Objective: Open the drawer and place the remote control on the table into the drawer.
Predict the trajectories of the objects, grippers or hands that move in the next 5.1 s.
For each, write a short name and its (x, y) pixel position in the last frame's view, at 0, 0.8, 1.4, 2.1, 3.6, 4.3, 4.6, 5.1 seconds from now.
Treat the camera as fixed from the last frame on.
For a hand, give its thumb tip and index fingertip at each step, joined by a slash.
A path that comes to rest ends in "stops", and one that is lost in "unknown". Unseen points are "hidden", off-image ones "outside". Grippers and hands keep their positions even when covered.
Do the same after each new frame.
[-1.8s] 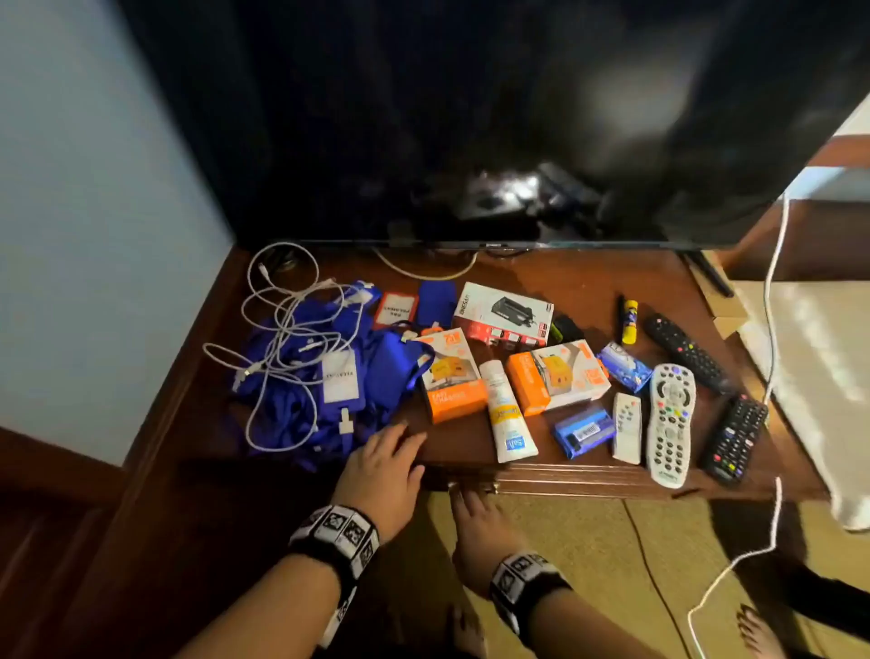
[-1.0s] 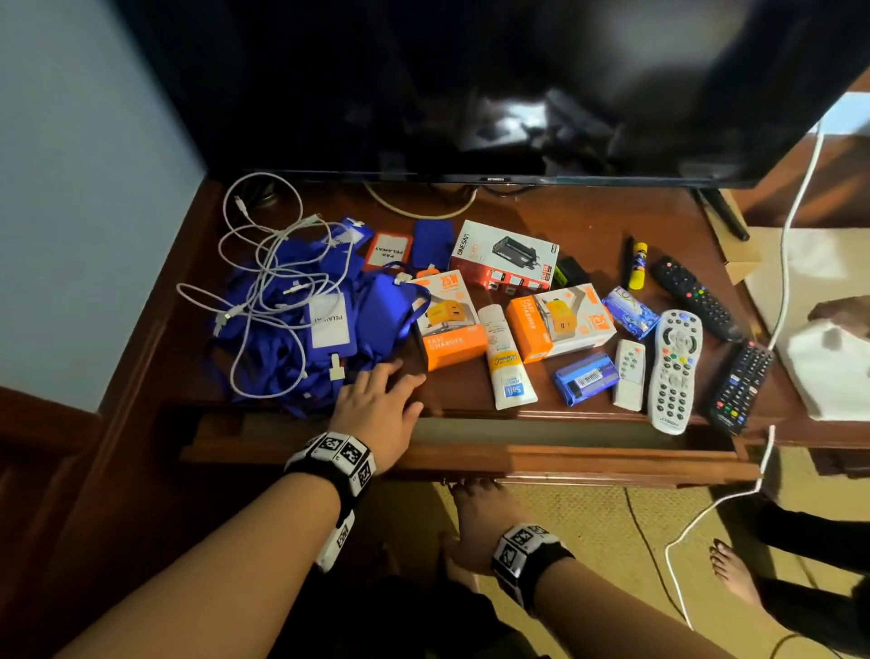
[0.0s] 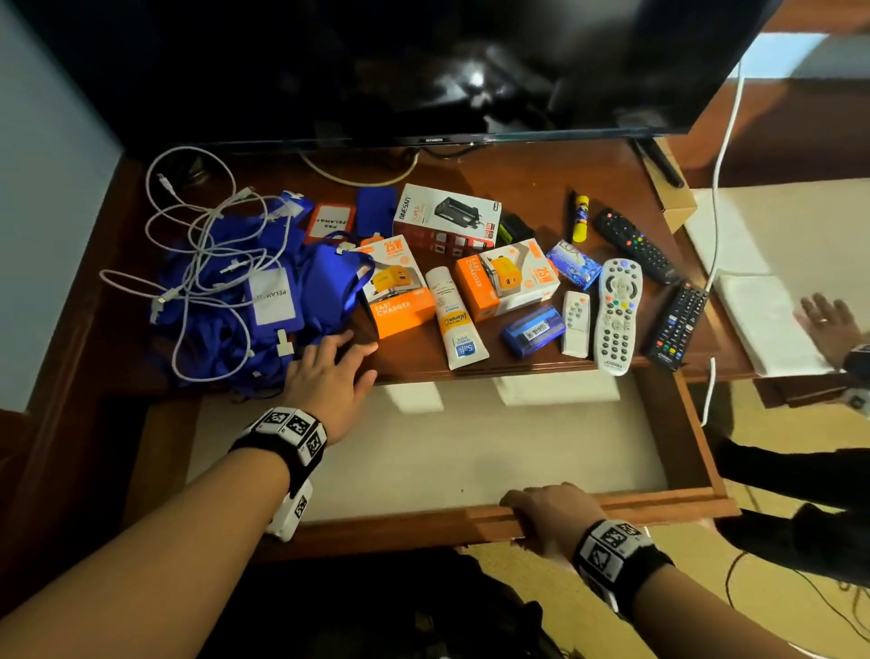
wooden drawer: (428, 465) (426, 499) stops
rectangular black remote: (678, 326) (678, 326) (685, 323) (659, 458) (691, 457) stops
rounded black remote: (635, 246) (635, 246) (635, 246) (635, 246) (677, 322) (659, 455) (638, 457) (675, 497)
large white remote: (617, 315) (617, 315) (617, 315) (631, 319) (523, 434) (530, 427) (539, 425) (535, 454)
small white remote: (575, 323) (575, 323) (575, 323) (611, 323) (761, 441) (761, 441) (761, 441) (551, 474)
left hand: (370, 372)/(368, 346) (369, 377)/(367, 352) (569, 367)/(545, 341) (631, 372)/(609, 325) (532, 491)/(498, 428) (560, 439)/(552, 423) (542, 450)/(523, 427) (472, 482)/(439, 484)
right hand: (511, 537)/(503, 506) (573, 473)/(569, 446) (654, 341)/(698, 329) (648, 491)/(632, 423) (666, 358)/(681, 341) (650, 493)/(648, 492) (627, 492)/(624, 488) (527, 450)/(525, 415)

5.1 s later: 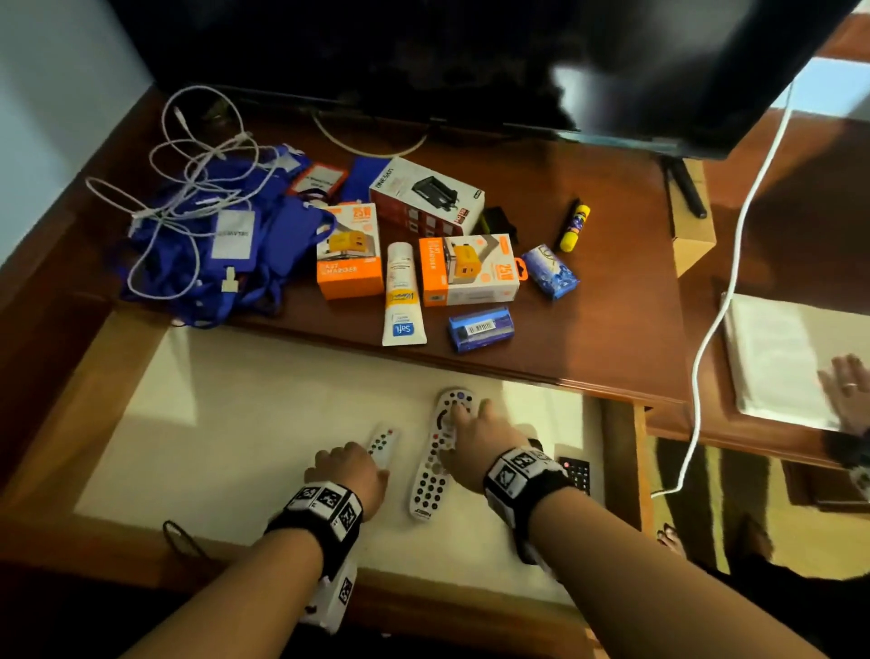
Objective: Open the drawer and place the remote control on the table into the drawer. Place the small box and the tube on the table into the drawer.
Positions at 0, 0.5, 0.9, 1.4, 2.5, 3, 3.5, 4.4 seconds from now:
large white remote: (440, 452) (481, 499) (506, 518) (516, 509) stops
small white remote: (379, 451) (393, 454) (444, 485) (485, 522) (487, 546) stops
blue patterned soap pack: (549, 272) (549, 272) (549, 272) (549, 272) (549, 272) (547, 271) (558, 333) (453, 552)
blue soap pack with barcode: (480, 329) (480, 329) (480, 329) (480, 329) (480, 329) (480, 329) (480, 329) (423, 419)
left hand: (384, 468)/(354, 461) (395, 467)/(366, 458) (437, 483)/(421, 465) (475, 523)/(455, 511) (504, 511)/(496, 465) (483, 532)/(486, 492) (476, 435)/(471, 414) (429, 440)/(419, 400)
right hand: (442, 449)/(458, 415) (473, 542)/(465, 481) (503, 509)/(492, 460) (521, 506)/(540, 466) (584, 412)/(570, 422) (562, 310)/(554, 255) (537, 362)/(577, 328) (451, 547)/(464, 508)

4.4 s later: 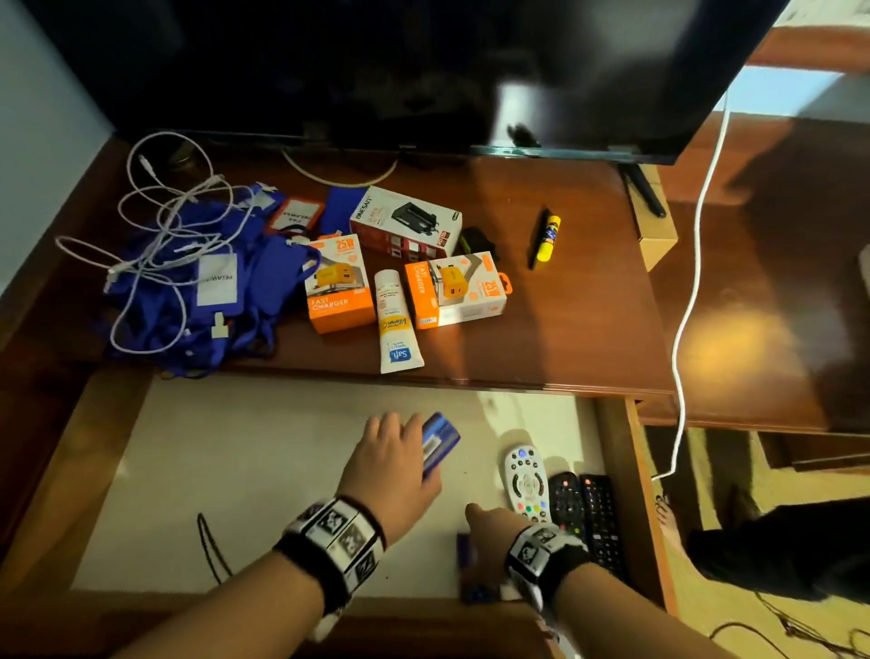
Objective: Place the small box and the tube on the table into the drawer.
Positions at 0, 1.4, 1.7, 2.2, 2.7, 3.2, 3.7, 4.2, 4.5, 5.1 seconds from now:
blue soap pack with barcode: (434, 443) (479, 502) stops
orange charger box: (455, 289) (517, 359) (475, 460) (411, 544) (427, 549) (423, 549) (388, 537) (395, 548) stops
orange charger box: (337, 283) (337, 283) (337, 283) (337, 283) (341, 283) (345, 335) (316, 530) (318, 535) (320, 541) (314, 552)
white and yellow tube: (396, 322) (396, 322) (396, 322) (396, 322) (396, 322) (396, 322) (396, 322) (396, 322) (393, 322) (439, 417)
left hand: (440, 462)/(424, 422) (483, 508)/(474, 471) (370, 459)/(360, 467) (353, 335)/(322, 288) (340, 331)/(329, 235) (351, 405)/(330, 266) (298, 586)/(333, 454) (295, 585)/(335, 458) (323, 568)/(343, 458) (371, 526)/(377, 476)
right hand: (472, 562)/(478, 522) (528, 404)/(535, 322) (506, 492)/(478, 416) (413, 524)/(385, 505) (444, 556)/(392, 530) (419, 484)/(410, 442) (396, 531)/(390, 473) (378, 295)/(399, 299) (388, 343)/(426, 351) (467, 399)/(465, 380)

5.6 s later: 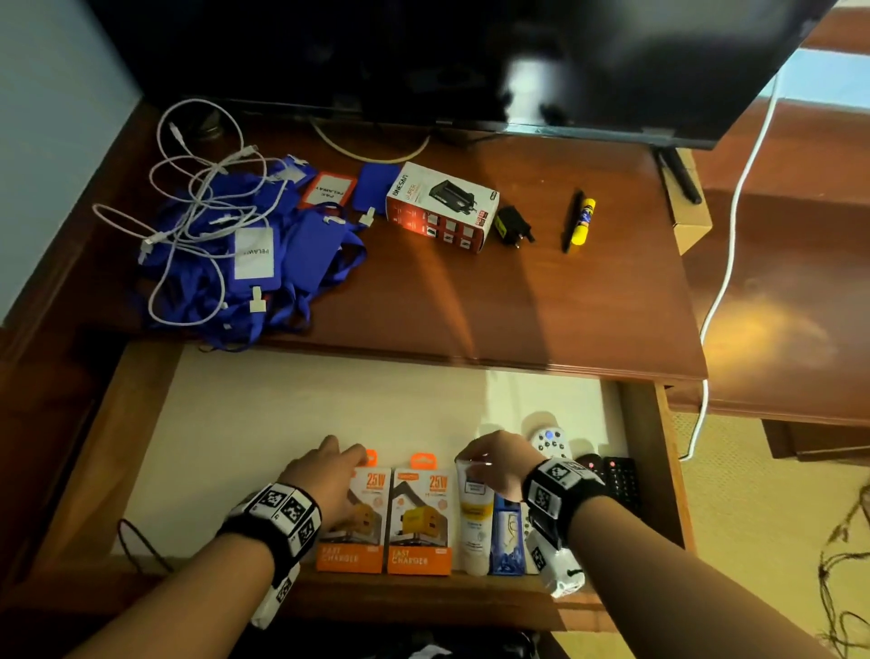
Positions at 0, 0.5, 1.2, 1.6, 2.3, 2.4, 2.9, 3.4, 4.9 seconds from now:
orange charger box: (355, 519) (364, 519) (374, 515) (358, 498) stops
yellow glue stick and black pen: (580, 221) (580, 221) (581, 221) (570, 225) (601, 423) (598, 421) (598, 415) stops
black plug adapter: (511, 226) (511, 226) (511, 226) (511, 226) (519, 236) (521, 250) (558, 440) (558, 403) (590, 423)
left hand: (367, 510)/(369, 456) (374, 509)/(376, 464) (395, 481)/(382, 440) (484, 340)/(471, 309) (509, 240)/(522, 221) (511, 246)/(518, 234) (588, 453)/(554, 438) (570, 399)/(536, 412) (494, 343)/(486, 351)
right hand: (471, 466)/(459, 456) (486, 474)/(469, 456) (567, 230)/(583, 196) (583, 251)/(565, 243) (612, 443)/(607, 426) (615, 441)/(607, 415) (611, 411)/(608, 403) (630, 430)/(620, 419) (585, 319)/(586, 308)

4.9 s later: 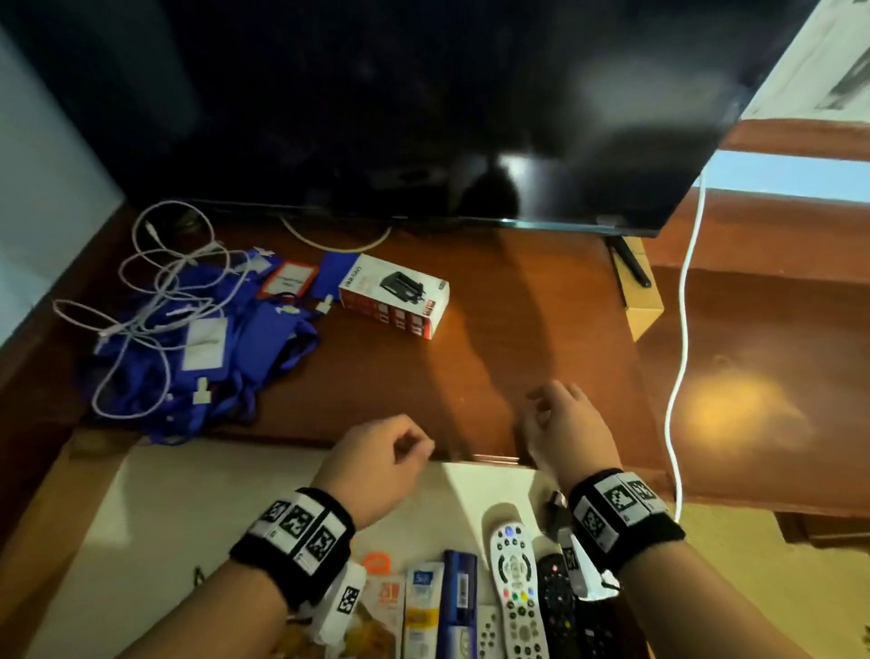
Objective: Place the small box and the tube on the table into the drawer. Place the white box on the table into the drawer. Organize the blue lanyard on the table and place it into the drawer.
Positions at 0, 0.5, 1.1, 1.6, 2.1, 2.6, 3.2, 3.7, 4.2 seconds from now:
white and red charger box: (394, 295) (385, 293) (341, 515) (352, 508) (332, 526) (294, 537) stops
blue lanyard with badge holder: (265, 338) (265, 338) (265, 338) (270, 334) (281, 342) (265, 335) (165, 372) (235, 377) (254, 94)
left hand: (429, 442)/(422, 450) (266, 409)/(248, 354) (266, 386)/(251, 347) (270, 372)/(252, 342) (278, 391)/(250, 333) (277, 368)/(252, 357) (113, 411)/(211, 376) (167, 428)/(159, 378) (189, 253)/(202, 290)
right hand: (528, 413)/(530, 401) (405, 332)/(411, 270) (378, 570)/(382, 473) (404, 541)/(390, 465) (400, 566)/(375, 473) (401, 514)/(408, 457) (183, 334)/(208, 351) (181, 347)/(193, 346) outside

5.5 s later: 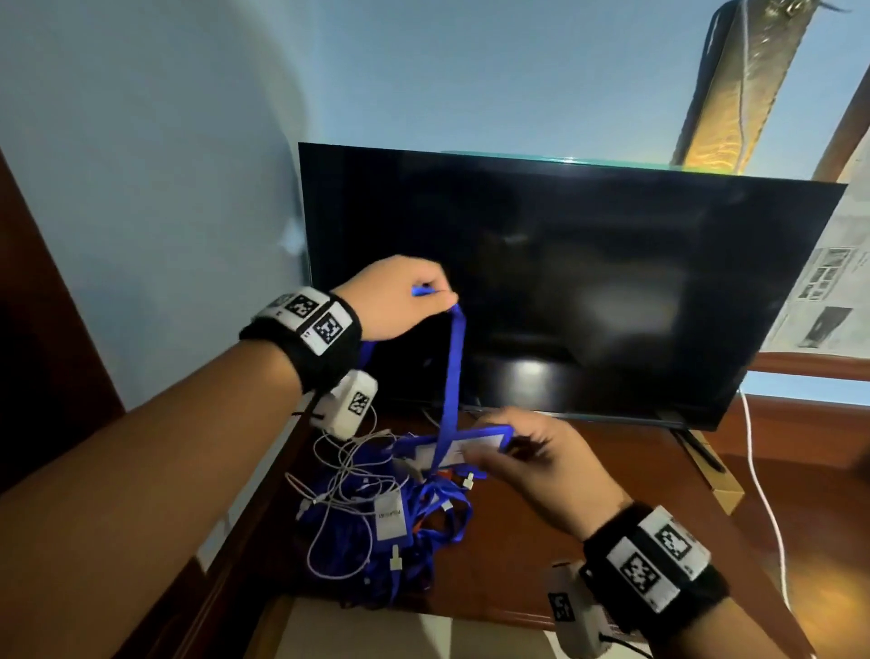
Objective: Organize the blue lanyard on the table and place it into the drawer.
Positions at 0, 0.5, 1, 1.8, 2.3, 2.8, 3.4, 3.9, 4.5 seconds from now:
blue lanyard with badge holder: (455, 447) (538, 370) (478, 477) (482, 448) (527, 391) (465, 537) (430, 592) outside outside
left hand: (454, 300)/(443, 308) (495, 499)/(481, 519) (428, 330)/(412, 349) (491, 356)/(463, 375) (498, 454)/(487, 490) (450, 477)/(448, 475) (410, 591)/(417, 582) outside outside
right hand: (468, 452)/(470, 449) (552, 375)/(555, 377) (486, 476)/(491, 472) (494, 453)/(497, 452) (541, 402)/(545, 398) (480, 540)/(483, 527) (437, 598)/(433, 614) (462, 544)/(468, 552) (487, 515)/(467, 478)

